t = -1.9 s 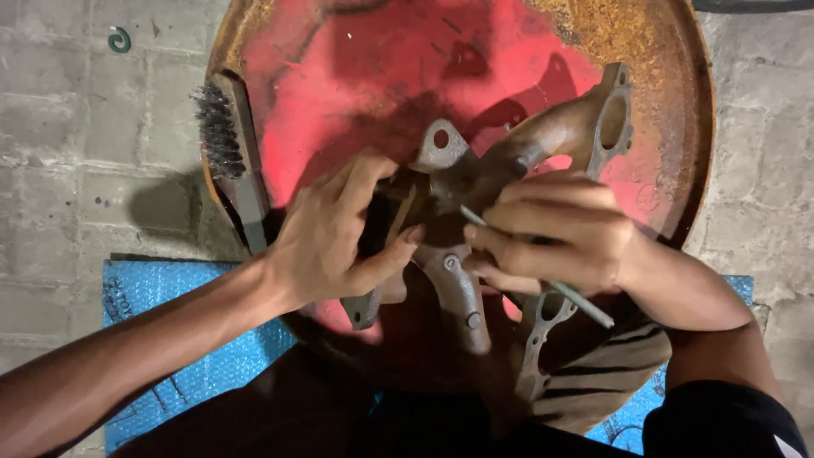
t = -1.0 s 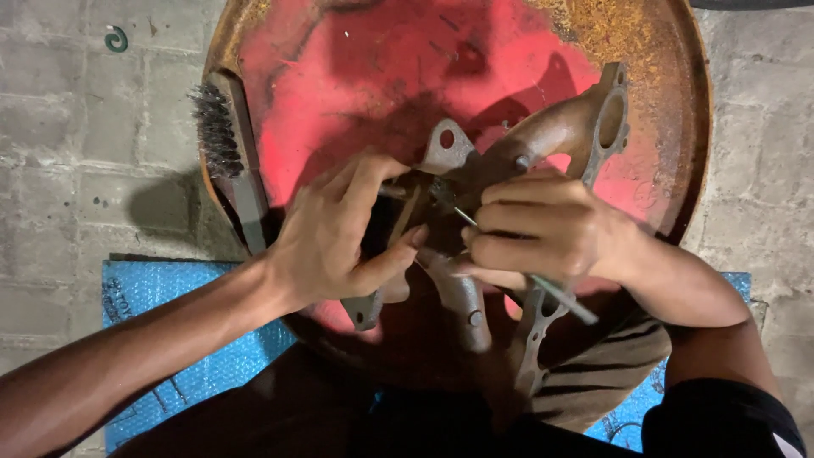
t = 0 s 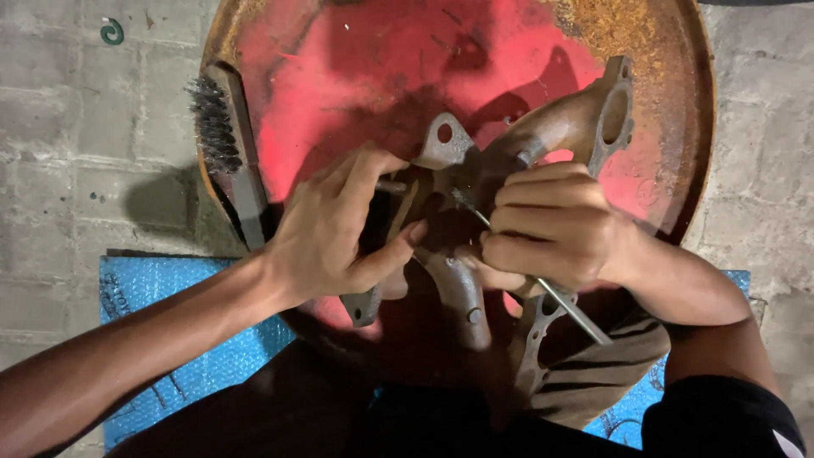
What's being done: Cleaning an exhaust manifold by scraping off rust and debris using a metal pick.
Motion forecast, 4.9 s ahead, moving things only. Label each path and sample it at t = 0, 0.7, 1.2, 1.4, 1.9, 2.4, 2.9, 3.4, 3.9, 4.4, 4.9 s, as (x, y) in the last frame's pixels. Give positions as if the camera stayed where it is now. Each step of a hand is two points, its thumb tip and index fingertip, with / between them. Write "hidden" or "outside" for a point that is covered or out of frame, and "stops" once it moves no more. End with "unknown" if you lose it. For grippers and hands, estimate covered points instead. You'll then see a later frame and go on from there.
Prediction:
thin silver metal pick with wire bristle tip: (530, 270) (516, 251) (531, 264) (531, 266) (534, 269) (522, 265) (510, 258) (523, 264) (508, 256) (518, 271) (521, 260)
right hand: (470, 238)/(500, 246) (455, 244)/(478, 233) (470, 239)/(496, 244) (476, 244)/(494, 236) (467, 239)/(500, 249) (455, 256)/(489, 252) (446, 256)/(480, 248) (455, 260)/(482, 253) (453, 262)/(476, 251) (460, 262)/(492, 268) (459, 253)/(492, 257)

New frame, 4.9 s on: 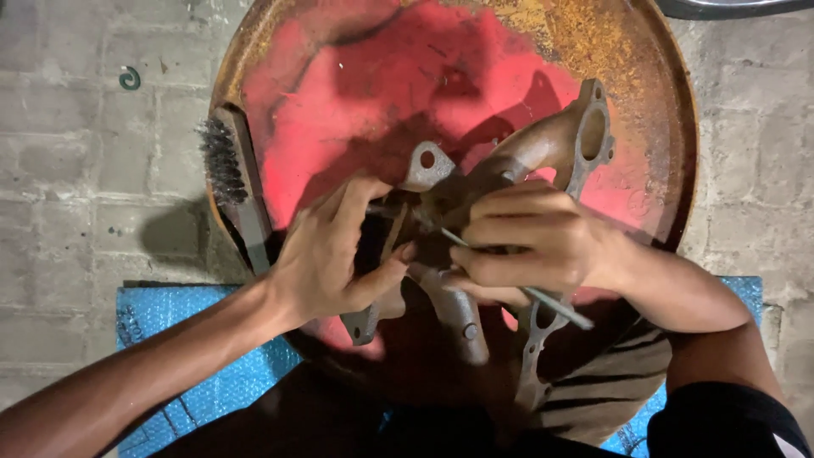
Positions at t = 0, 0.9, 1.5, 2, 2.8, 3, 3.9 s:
rusty exhaust manifold: (464, 229) (464, 228) (461, 226) (462, 230) (457, 227) (460, 227) (450, 243)
thin silver metal pick with wire bristle tip: (505, 272) (515, 268) (518, 279) (501, 277) (541, 255) (532, 251) (546, 111)
left hand: (403, 257)/(386, 191) (405, 253)/(391, 192) (404, 251)/(387, 189) (405, 254)/(389, 195) (399, 245)/(380, 207) (386, 232)/(377, 195) (402, 236)/(397, 200)
right hand: (446, 268)/(477, 270) (467, 279)/(469, 264) (469, 267)/(493, 277) (457, 282)/(472, 272) (521, 267)/(482, 246) (492, 252)/(492, 233) (515, 110)/(527, 90)

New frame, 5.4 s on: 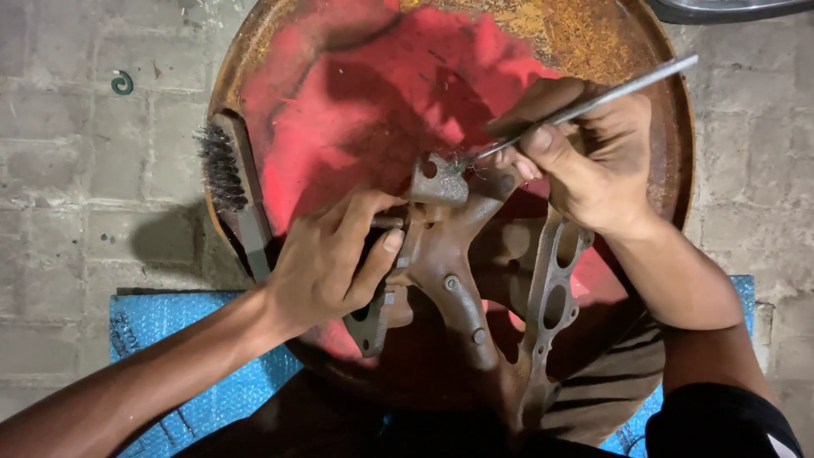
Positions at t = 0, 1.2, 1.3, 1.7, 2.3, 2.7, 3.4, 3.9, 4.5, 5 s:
rusty exhaust manifold: (458, 239) (473, 223) (467, 228) (454, 245) (452, 248) (464, 244) stops
thin silver metal pick with wire bristle tip: (572, 112) (545, 223) (531, 245) (499, 296) (501, 314) (503, 282) (500, 292) (509, 281) stops
left hand: (395, 233)/(390, 200) (404, 218)/(407, 194) (402, 222)/(408, 202) (401, 227)/(424, 211) (399, 227)/(424, 212) (402, 228)/(402, 207) (401, 224)/(411, 207) (398, 225)/(406, 204) (399, 222)/(407, 203) (402, 221)/(399, 204)
right hand: (533, 143)/(517, 129) (528, 228)/(538, 200) (513, 249)/(525, 229) (481, 296)/(485, 284) (482, 329)/(479, 313) (491, 299)/(487, 274) (492, 290)/(488, 275) (485, 279)/(485, 260) (483, 275)/(480, 253) (484, 264)/(471, 258)

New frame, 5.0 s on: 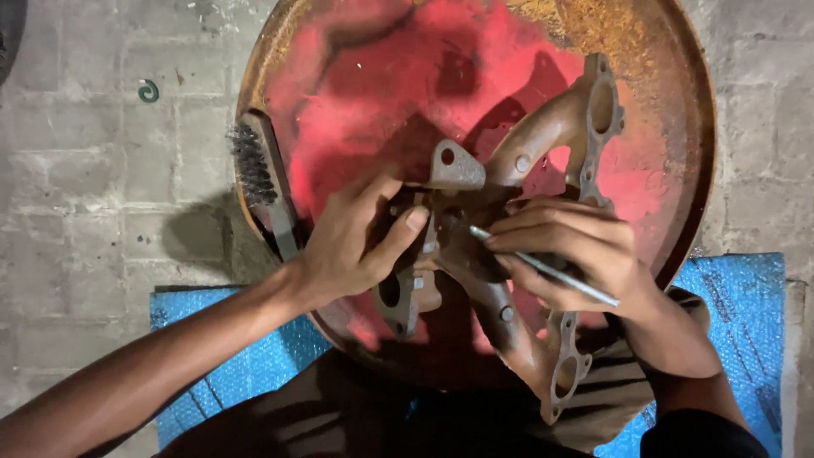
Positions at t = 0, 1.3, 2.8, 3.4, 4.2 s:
thin silver metal pick with wire bristle tip: (534, 262) (529, 270) (532, 270) (522, 263) (528, 281)
left hand: (422, 209)/(419, 193) (427, 211)/(436, 159) (431, 212)/(440, 163) (422, 210)/(430, 160) (426, 212)/(443, 181)
right hand: (505, 249)/(492, 243) (501, 257)/(493, 252) (502, 269)/(498, 265) (506, 257)/(500, 256) (503, 274)/(504, 278)

